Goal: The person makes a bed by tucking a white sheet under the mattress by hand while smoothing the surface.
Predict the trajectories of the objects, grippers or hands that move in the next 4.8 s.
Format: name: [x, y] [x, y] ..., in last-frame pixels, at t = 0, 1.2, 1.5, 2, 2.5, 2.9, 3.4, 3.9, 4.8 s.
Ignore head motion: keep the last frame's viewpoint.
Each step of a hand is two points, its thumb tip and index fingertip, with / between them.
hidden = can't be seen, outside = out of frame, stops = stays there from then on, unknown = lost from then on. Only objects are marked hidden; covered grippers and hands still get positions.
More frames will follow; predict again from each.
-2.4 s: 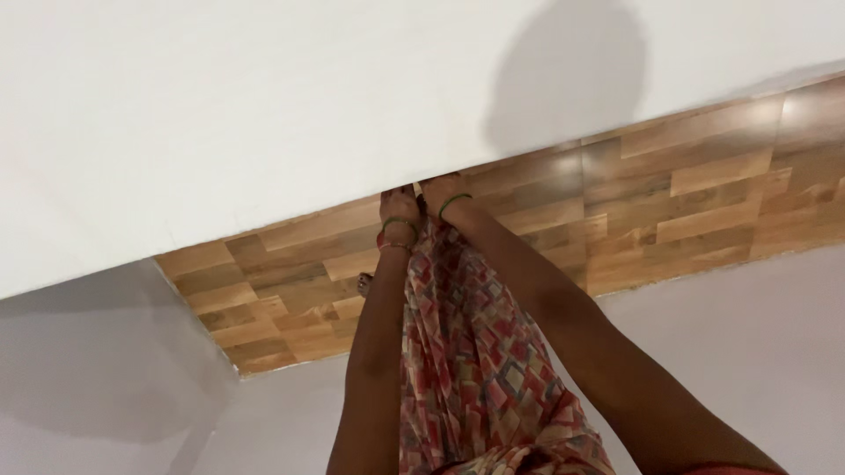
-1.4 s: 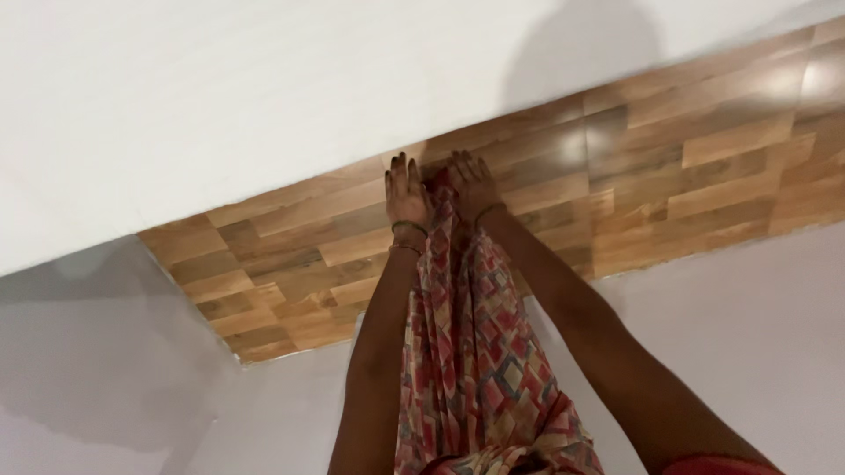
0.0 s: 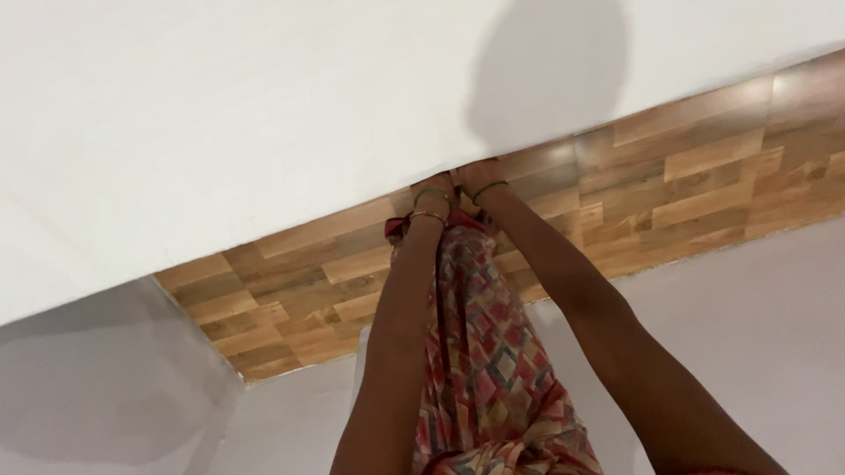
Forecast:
white bed sheet: [357, 103] [348, 80] [346, 85] [366, 96] [352, 88] [344, 73] [346, 71] [363, 82] [352, 79]
left hand: [450, 188]/[440, 180] [413, 185]/[401, 149] [416, 169]/[409, 139] [443, 183]/[415, 179] [428, 168]/[394, 152] [418, 144]/[390, 124] [414, 139]/[399, 118] [435, 165]/[429, 142] [417, 151]/[399, 137]
right hand: [462, 177]/[461, 159] [444, 169]/[443, 126] [445, 169]/[441, 135] [451, 180]/[450, 166] [422, 172]/[431, 148] [427, 183]/[433, 139] [453, 140]/[443, 108] [461, 160]/[453, 137] [426, 156]/[422, 128]

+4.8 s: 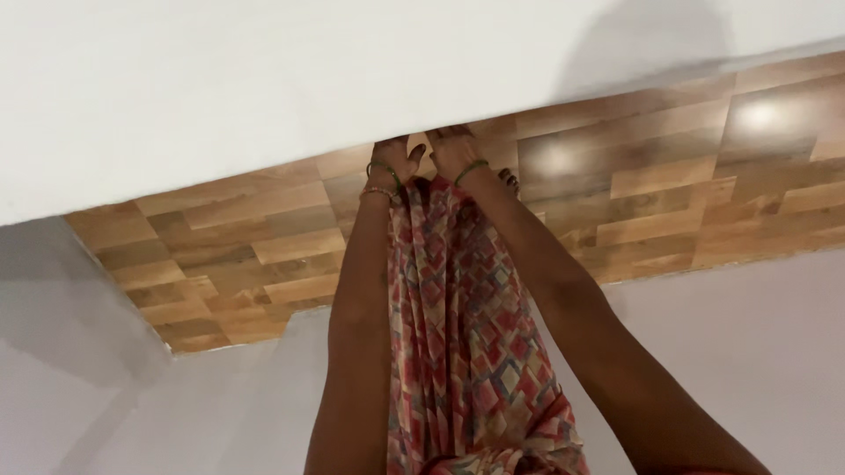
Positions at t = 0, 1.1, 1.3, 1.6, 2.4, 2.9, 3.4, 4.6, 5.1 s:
white bed sheet: [363, 73] [370, 74] [389, 76] [434, 82] [404, 79] [386, 85] [381, 81] [371, 59] [388, 70]
left hand: [423, 148]/[407, 133] [452, 167]/[434, 137] [474, 167]/[452, 159] [476, 184]/[469, 168] [438, 164]/[423, 152] [452, 166]/[461, 136] [471, 175]/[469, 170] [455, 194]/[437, 166] [476, 168]/[471, 141]
right hand: [433, 154]/[431, 125] [469, 162]/[464, 134] [483, 175]/[481, 151] [490, 190]/[493, 176] [451, 215]/[455, 170] [471, 175]/[478, 134] [483, 163]/[486, 150] [447, 158]/[438, 127] [501, 163]/[494, 129]

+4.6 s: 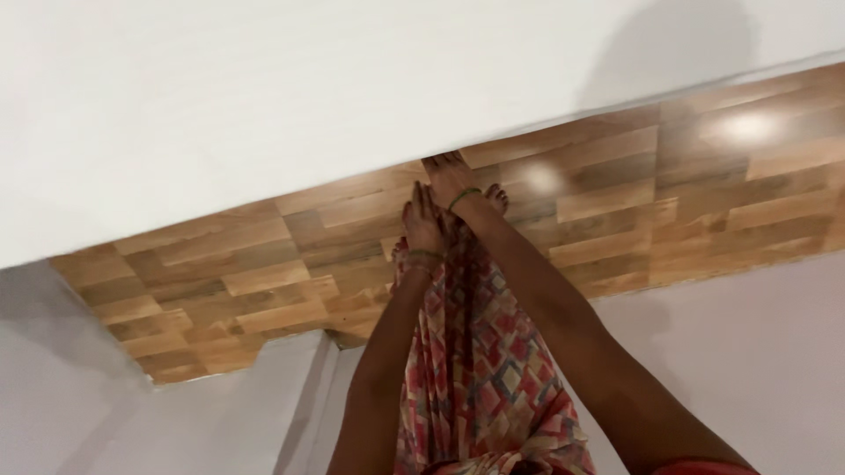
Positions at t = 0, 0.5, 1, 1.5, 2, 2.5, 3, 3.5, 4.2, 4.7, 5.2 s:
white bed sheet: [363, 86] [378, 97] [404, 110] [388, 92] [384, 83] [386, 99] [402, 98] [416, 95] [397, 114] [387, 124] [385, 125]
left hand: [441, 210]/[424, 185] [460, 186]/[455, 161] [466, 209]/[452, 208] [443, 201]/[429, 165] [463, 207]/[466, 164] [477, 179]/[466, 158] [472, 193]/[449, 172] [464, 187]/[458, 158] [459, 194]/[458, 172] [451, 217]/[436, 193] [431, 189]/[421, 171]
right hand: [433, 177]/[425, 148] [483, 182]/[476, 151] [469, 201]/[469, 183] [442, 188]/[449, 155] [494, 185]/[503, 143] [482, 181]/[485, 150] [479, 191]/[481, 164] [493, 201]/[494, 167] [485, 191]/[481, 169] [463, 206]/[449, 175] [453, 207]/[455, 177]

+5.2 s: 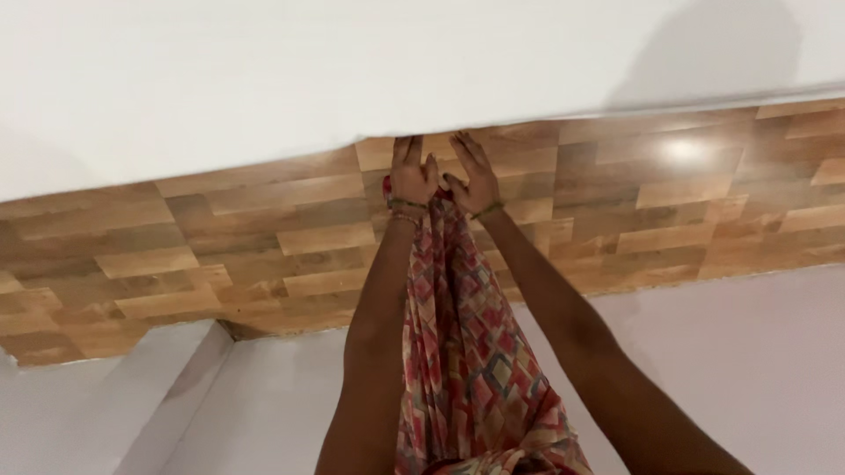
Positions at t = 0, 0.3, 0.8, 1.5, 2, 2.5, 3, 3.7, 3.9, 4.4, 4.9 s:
white bed sheet: [383, 71] [385, 68] [389, 63] [395, 61] [414, 77] [421, 60] [407, 61] [378, 60] [382, 56] [376, 59] [389, 45]
left hand: [429, 153]/[419, 132] [435, 171]/[431, 137] [468, 162]/[453, 126] [451, 163]/[441, 130] [463, 152]/[479, 121] [490, 153]/[480, 120] [483, 162]/[479, 116] [458, 156]/[440, 118] [458, 159]/[437, 135] [448, 150]/[428, 109] [458, 160]/[462, 128]
right hand: [450, 177]/[456, 142] [465, 174]/[478, 134] [469, 155]/[473, 124] [467, 173]/[462, 133] [503, 151]/[501, 119] [502, 138]/[499, 120] [495, 144]/[497, 109] [463, 152]/[462, 117] [456, 158]/[463, 135] [449, 146]/[450, 115] [494, 162]/[478, 124]

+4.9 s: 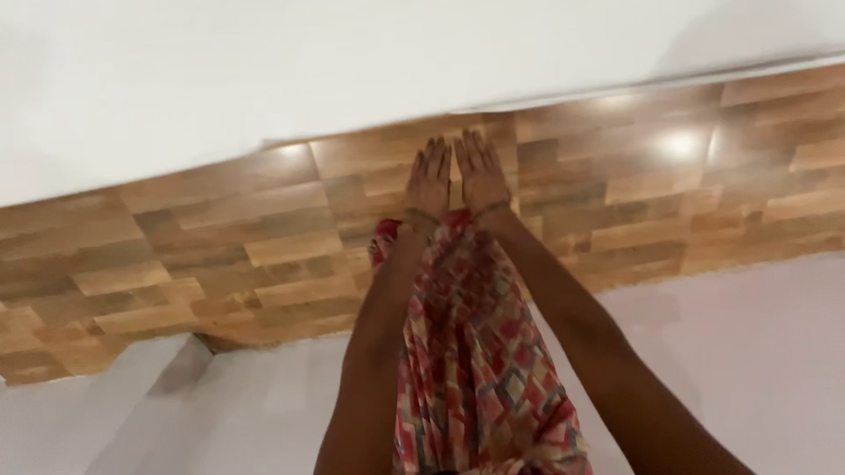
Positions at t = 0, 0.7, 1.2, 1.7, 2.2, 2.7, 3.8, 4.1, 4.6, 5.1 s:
white bed sheet: [370, 63] [378, 82] [376, 61] [361, 59] [360, 76] [355, 78] [382, 72] [382, 38] [394, 53] [388, 73]
left hand: [442, 174]/[445, 144] [426, 182]/[409, 167] [412, 164]/[400, 134] [432, 144]/[421, 98] [414, 176]/[406, 171] [411, 171]/[388, 142] [420, 167]/[405, 151] [419, 165]/[408, 142] [428, 168]/[403, 132] [442, 168]/[437, 129]
right hand: [477, 176]/[461, 139] [444, 174]/[441, 166] [438, 163]/[436, 127] [452, 131]/[443, 98] [430, 166]/[431, 165] [418, 167]/[403, 137] [434, 170]/[423, 149] [440, 170]/[430, 147] [442, 175]/[424, 134] [479, 165]/[473, 130]

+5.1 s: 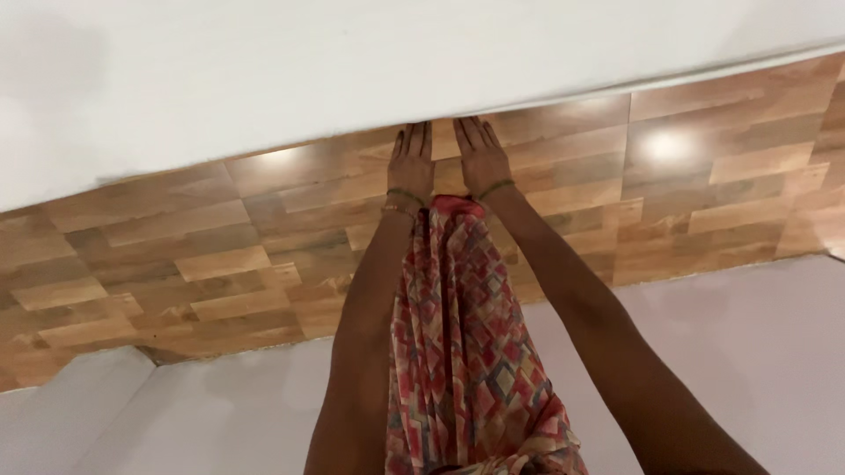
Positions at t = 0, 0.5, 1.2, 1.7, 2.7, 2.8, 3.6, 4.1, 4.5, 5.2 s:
white bed sheet: [370, 66] [383, 60] [374, 65] [395, 63] [389, 63] [386, 61] [366, 61] [356, 65] [398, 77] [404, 105]
left hand: [434, 161]/[424, 121] [453, 173]/[431, 161] [441, 177]/[434, 146] [481, 153]/[471, 115] [479, 162]/[472, 120] [453, 171]/[444, 132] [451, 161]/[421, 133] [431, 154]/[413, 120] [462, 197]/[447, 162] [477, 192]/[452, 185]
right hand: [470, 156]/[460, 120] [466, 156]/[462, 140] [466, 180]/[468, 143] [512, 149]/[510, 110] [508, 143]/[509, 113] [512, 141]/[511, 107] [462, 148]/[462, 139] [458, 141]/[457, 132] [494, 176]/[481, 143] [492, 185]/[484, 168]

